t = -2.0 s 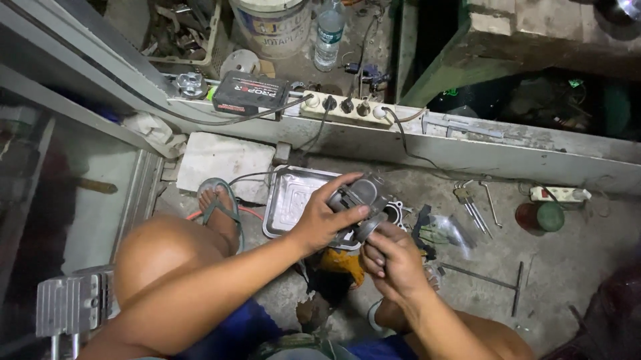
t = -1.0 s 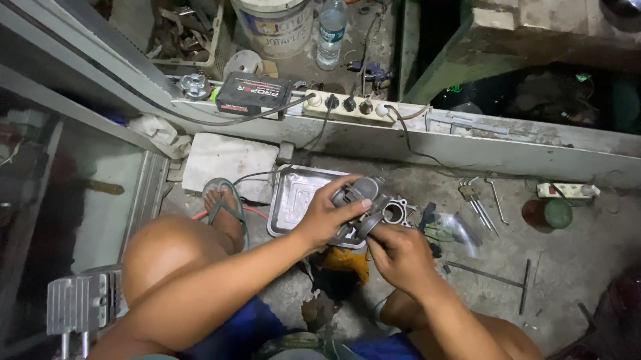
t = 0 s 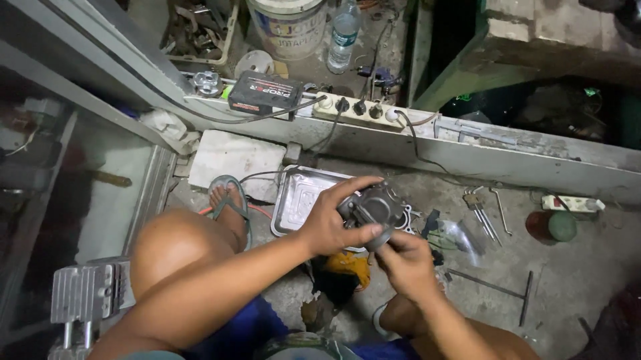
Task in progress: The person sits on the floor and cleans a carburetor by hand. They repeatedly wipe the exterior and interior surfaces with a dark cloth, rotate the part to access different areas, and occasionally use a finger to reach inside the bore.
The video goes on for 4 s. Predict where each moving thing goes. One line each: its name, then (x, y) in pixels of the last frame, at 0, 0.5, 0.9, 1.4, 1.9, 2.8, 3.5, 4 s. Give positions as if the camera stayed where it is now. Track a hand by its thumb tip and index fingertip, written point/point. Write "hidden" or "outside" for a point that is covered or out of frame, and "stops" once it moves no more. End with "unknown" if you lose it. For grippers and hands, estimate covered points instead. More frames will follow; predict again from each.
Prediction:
gray metal carburetor: (374, 210) (374, 215) (371, 208) (343, 191) (362, 215) (355, 197) (347, 197) (342, 187)
small dark cloth: hidden hidden hidden (431, 210) (408, 208) (358, 202) (343, 207) (348, 206)
left hand: (378, 231)/(380, 182) (377, 238)/(382, 182) (380, 224)/(377, 184) (329, 159)/(372, 176) (350, 182)/(389, 198) (340, 172)/(364, 177) (333, 168)/(354, 173) (330, 171)/(341, 160)
right hand: (373, 240)/(368, 242) (375, 241)/(369, 252) (375, 240)/(371, 242) (437, 215)/(435, 221) (521, 280)/(522, 272) (364, 213)/(362, 205) (346, 235)/(335, 208) (348, 254)/(348, 216)

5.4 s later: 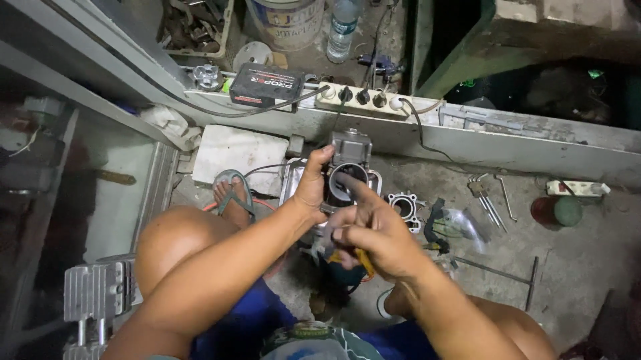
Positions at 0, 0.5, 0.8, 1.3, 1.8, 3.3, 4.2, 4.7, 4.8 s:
gray metal carburetor: (349, 172) (346, 168) (346, 167) (342, 158) (352, 164) (336, 151) (338, 154) stops
left hand: (334, 151)/(357, 160) (329, 144)/(357, 153) (327, 145)/(354, 153) (323, 142)/(347, 148) (341, 144)/(353, 146) (335, 142)/(333, 117) (340, 147)/(340, 120) (330, 142)/(334, 119) (332, 146)/(337, 121)
right hand: (341, 240)/(337, 179) (340, 244)/(338, 180) (331, 237)/(337, 178) (342, 230)/(332, 167) (345, 237)/(348, 185) (349, 212)/(340, 172) (339, 228)/(342, 185) (350, 228)/(341, 175) (344, 228)/(341, 183)

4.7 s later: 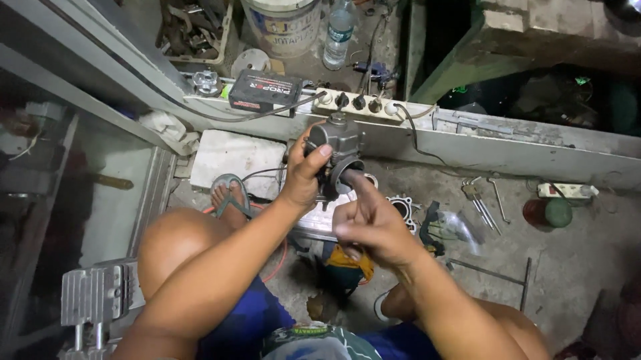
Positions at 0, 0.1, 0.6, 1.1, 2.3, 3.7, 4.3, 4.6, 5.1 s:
gray metal carburetor: (338, 156) (339, 160) (336, 159) (333, 172) (340, 171) (328, 166) stops
small dark cloth: hidden hidden hidden (433, 174) (347, 194) hidden hidden hidden hidden
left hand: (329, 147)/(333, 124) (331, 150)/(335, 126) (338, 157)/(337, 128) (315, 141)/(358, 148) (327, 164)/(338, 144) (320, 170)/(327, 137) (322, 164)/(328, 134) (319, 160)/(320, 130) (335, 171)/(324, 129)
right hand: (349, 228)/(340, 178) (343, 229)/(340, 186) (341, 223)/(337, 190) (427, 192)/(431, 176) (345, 236)/(346, 185) (341, 250)/(334, 189) (346, 240)/(342, 192) (332, 258)/(328, 182) (335, 257)/(330, 180)

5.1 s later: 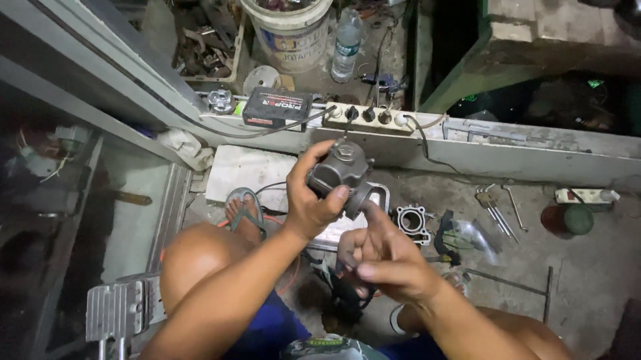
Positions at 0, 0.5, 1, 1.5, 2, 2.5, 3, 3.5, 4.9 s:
gray metal carburetor: (343, 178) (342, 176) (336, 176) (345, 189) (351, 200) (349, 193) (354, 232) (362, 248) (367, 247)
small dark cloth: hidden hidden (392, 194) (424, 173) (390, 206) (364, 202) (378, 213) (386, 219) (402, 215)
left hand: (351, 188)/(339, 146) (349, 180)/(337, 143) (318, 149)/(341, 153) (327, 160)/(369, 163) (337, 167)/(374, 171) (328, 176)/(360, 183) (371, 190)/(378, 213) (385, 206)/(391, 230) (383, 210)/(388, 228)
right hand: (354, 274)/(346, 197) (348, 278)/(345, 200) (388, 208)/(386, 197) (426, 184)/(428, 181) (389, 219)/(385, 210) (354, 236)/(353, 214) (366, 236)/(369, 217) (385, 226)/(385, 226) (393, 232)/(389, 220)

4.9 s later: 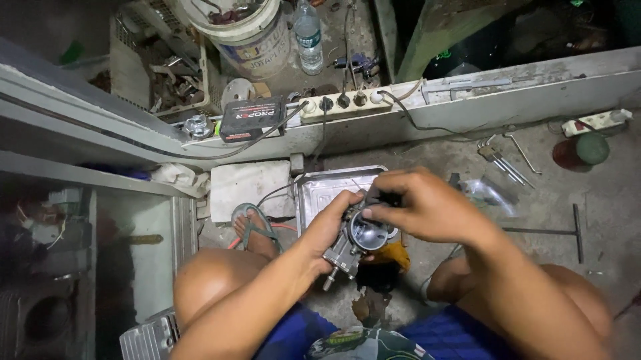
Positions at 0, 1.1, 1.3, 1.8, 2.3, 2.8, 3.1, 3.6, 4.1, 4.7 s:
gray metal carburetor: (358, 236) (350, 221) (347, 219) (350, 218) (347, 203) (338, 180) (343, 172) (363, 187) (343, 177) (339, 179)
small dark cloth: (377, 198) (375, 194) (364, 189) (379, 197) (386, 185) (391, 168) (403, 154) (456, 124) (377, 181) (372, 180)
left hand: (363, 196)/(375, 212) (356, 185)/(365, 200) (350, 184)/(360, 200) (353, 181)/(360, 194) (339, 166)/(346, 174) (312, 155)/(330, 162) (309, 160)/(329, 169) (341, 174)/(366, 186) (317, 170)/(346, 179) (314, 174)/(348, 183)
right hand: (371, 218)/(366, 207) (372, 208)/(373, 198) (363, 202)/(375, 201) (372, 205)/(377, 200) (379, 200)/(377, 193) (385, 171)/(377, 172) (399, 152)/(393, 155) (454, 120)/(453, 114) (383, 182)/(384, 165) (377, 178)/(385, 161)

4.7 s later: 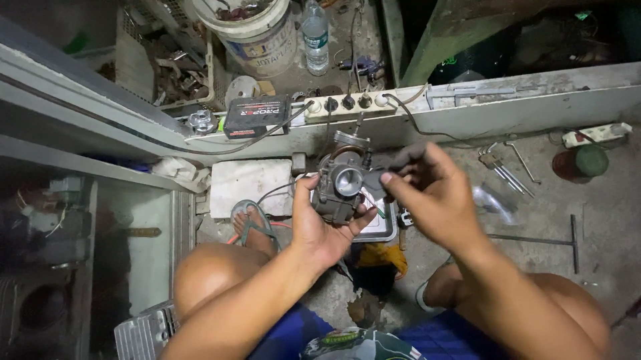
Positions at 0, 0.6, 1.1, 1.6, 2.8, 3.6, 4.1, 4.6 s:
gray metal carburetor: (343, 180) (335, 174) (322, 166) (327, 167) (325, 167) (332, 168) (347, 168) (358, 177)
small dark cloth: (376, 182) (354, 179) hidden hidden hidden hidden (377, 185) (384, 188)
left hand: (318, 174)/(351, 184) (317, 168)/(336, 178) (303, 162)/(312, 166) (310, 162)/(314, 166) (311, 163)/(313, 167) (319, 161)/(320, 170) (350, 185)/(328, 155) (330, 157)/(357, 163)
right hand: (381, 180)/(390, 163) (385, 213)/(357, 182) (344, 233)/(334, 181) (344, 216)/(337, 187) (347, 248)/(334, 188) (374, 219)/(352, 185) (373, 199)/(365, 195) (386, 203)/(378, 191)

